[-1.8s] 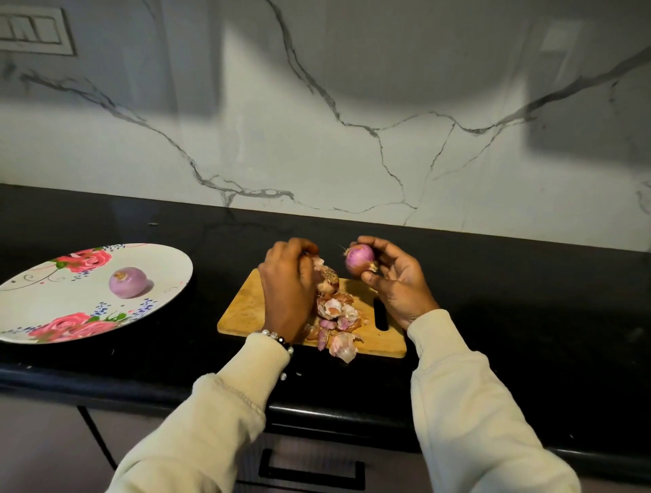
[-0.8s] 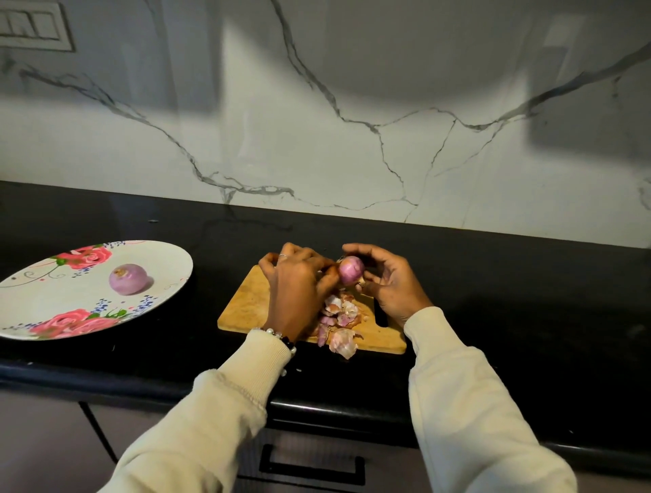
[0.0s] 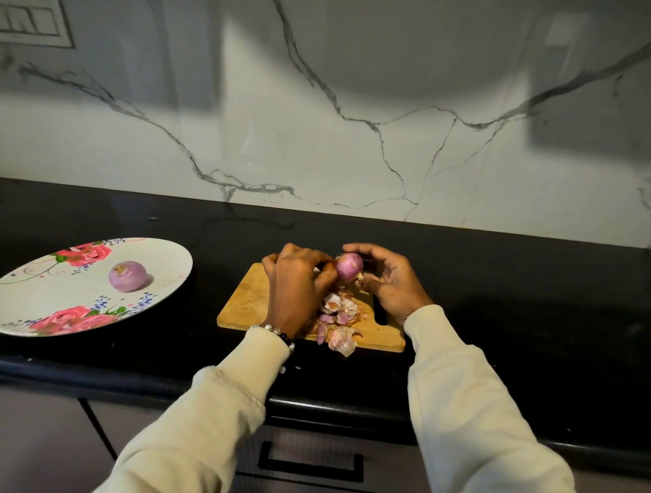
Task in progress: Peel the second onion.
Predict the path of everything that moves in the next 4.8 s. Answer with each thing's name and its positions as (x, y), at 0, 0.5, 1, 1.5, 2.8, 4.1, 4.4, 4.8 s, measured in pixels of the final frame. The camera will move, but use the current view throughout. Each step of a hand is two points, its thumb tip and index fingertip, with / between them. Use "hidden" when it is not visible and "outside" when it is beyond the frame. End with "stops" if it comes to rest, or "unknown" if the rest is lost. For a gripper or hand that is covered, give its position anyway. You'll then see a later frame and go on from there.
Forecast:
left hand: (332, 260)/(334, 257) (323, 255)/(327, 247) (342, 265)/(341, 253) (337, 266)/(339, 258) (342, 261)/(339, 256) (322, 251)/(326, 246) (342, 260)/(340, 254) (328, 253)/(334, 255)

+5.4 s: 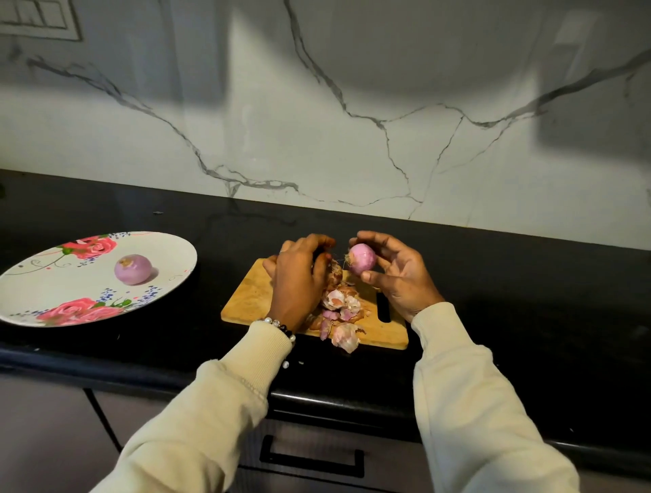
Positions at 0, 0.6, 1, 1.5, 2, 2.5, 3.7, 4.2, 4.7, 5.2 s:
left hand: (323, 249)/(334, 240) (347, 260)/(348, 249) (342, 259)/(345, 250) (327, 246)/(331, 243) (348, 264)/(345, 256) (337, 252)/(340, 232) (345, 262)/(345, 261) (347, 261)/(345, 261) (336, 259)/(339, 250) (341, 263)/(343, 261)
right hand: (357, 278)/(358, 238) (355, 289)/(355, 248) (354, 288)/(354, 246) (353, 285)/(356, 244) (354, 285)/(350, 244) (357, 284)/(353, 242) (352, 288)/(346, 249) (348, 288)/(347, 253) (351, 283)/(350, 251) (349, 283)/(350, 249)

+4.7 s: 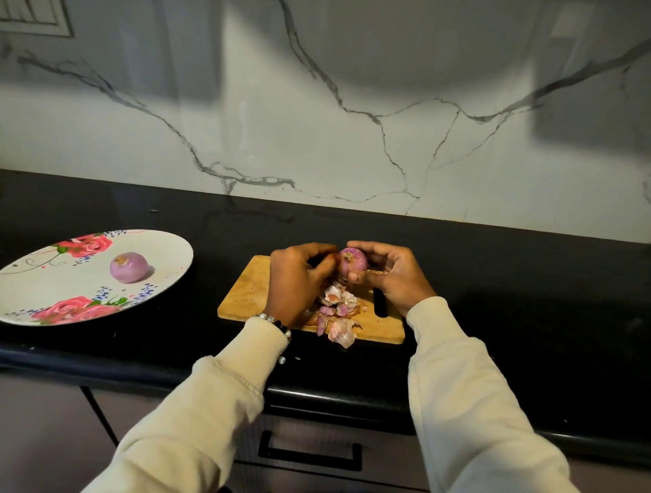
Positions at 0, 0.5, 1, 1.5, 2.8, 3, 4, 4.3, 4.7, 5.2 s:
small red onion: (352, 261) (352, 260) (351, 258) (349, 257) (347, 261) (349, 257) (348, 254) (350, 251) (349, 253) (354, 248)
left hand: (332, 254)/(335, 245) (337, 259)/(339, 257) (336, 255)/(338, 254) (334, 258)/(335, 255) (336, 258)/(336, 251) (329, 251)/(334, 242) (327, 257)/(326, 254) (320, 243)/(326, 241) stops
right hand: (348, 278)/(346, 246) (346, 279)/(346, 244) (345, 277)/(347, 242) (343, 279)/(343, 241) (344, 282)/(342, 244) (345, 279)/(345, 241) (345, 276)/(347, 238) (348, 271)/(350, 235) (346, 272)/(347, 236) (359, 254)/(354, 228)

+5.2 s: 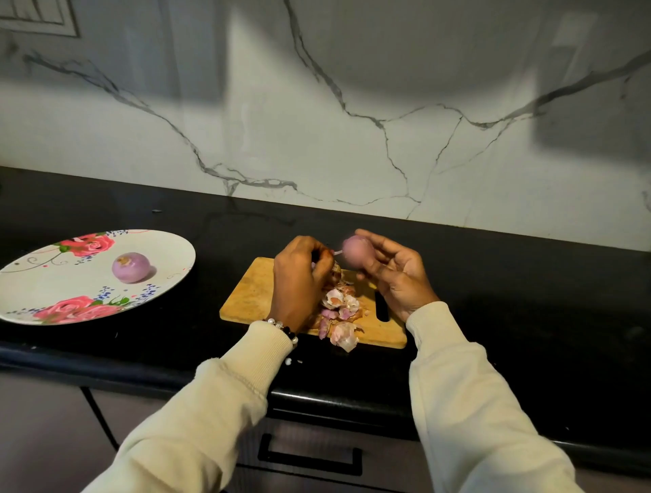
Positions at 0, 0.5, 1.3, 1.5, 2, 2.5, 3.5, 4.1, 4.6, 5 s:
small red onion: (357, 252) (384, 237) (359, 254) (356, 256) (353, 261) (353, 260) (353, 263) (352, 261) (357, 259) (361, 258)
left hand: (326, 250)/(327, 253) (330, 255)/(326, 259) (339, 254)/(337, 249) (344, 257)/(341, 250) (341, 257)/(339, 259) (343, 255)/(336, 256) (340, 256)/(335, 251) (344, 262)/(342, 254) (336, 262)/(336, 254) (341, 268)/(341, 262)
right hand: (362, 258)/(357, 232) (391, 241)/(382, 225) (371, 249)/(359, 238) (363, 256)/(354, 237) (357, 264)/(349, 242) (359, 262)/(350, 243) (355, 263)/(346, 245) (358, 262)/(349, 244) (365, 257)/(356, 242) (371, 252)/(359, 243)

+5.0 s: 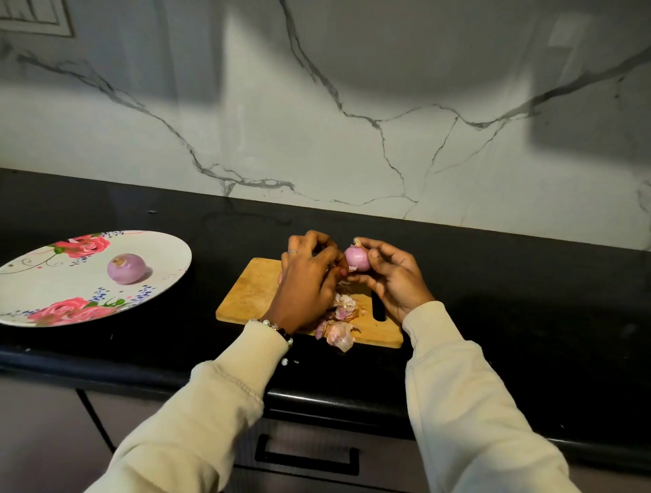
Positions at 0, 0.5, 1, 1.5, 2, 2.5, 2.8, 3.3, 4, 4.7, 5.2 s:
small red onion: (357, 258) (358, 259) (357, 259) (357, 256) (362, 250) (349, 252) (353, 252) (352, 255) (346, 262) stops
left hand: (338, 268)/(337, 262) (336, 269)/(339, 263) (338, 272)/(339, 269) (336, 272)/(340, 268) (341, 250)/(338, 254) (333, 256)/(334, 256) (332, 254)/(339, 256) (323, 250)/(326, 246) (333, 253)/(329, 253) (328, 250)/(331, 246) (332, 263)/(326, 269)
right hand: (367, 252)/(355, 243) (368, 254)/(354, 247) (367, 253)/(354, 247) (371, 249)/(353, 246) (372, 245)/(363, 236) (359, 249)/(354, 236) (366, 248)/(355, 237) (361, 251)/(354, 236) (352, 262)/(342, 245) (354, 259)/(345, 243) (349, 266)/(339, 247)

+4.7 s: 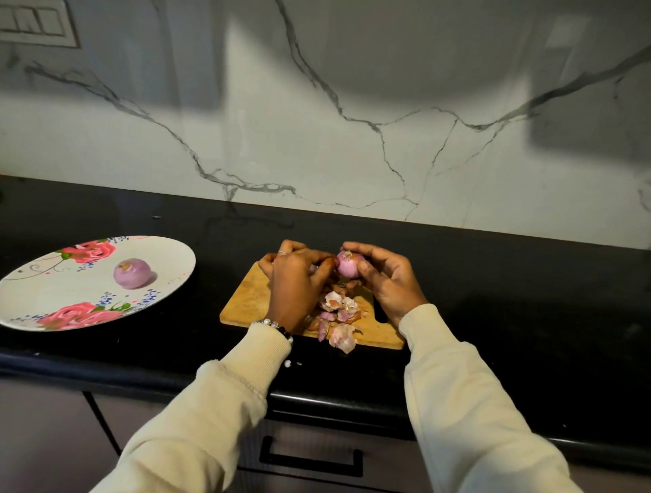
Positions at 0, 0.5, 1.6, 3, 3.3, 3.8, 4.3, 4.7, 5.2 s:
left hand: (330, 253)/(332, 249) (334, 265)/(328, 271) (334, 258)/(333, 263) (327, 252)/(334, 250) (335, 259)/(337, 257) (333, 263)/(324, 266) (329, 256)/(334, 260) (335, 257)/(335, 253) (316, 245)/(323, 249)

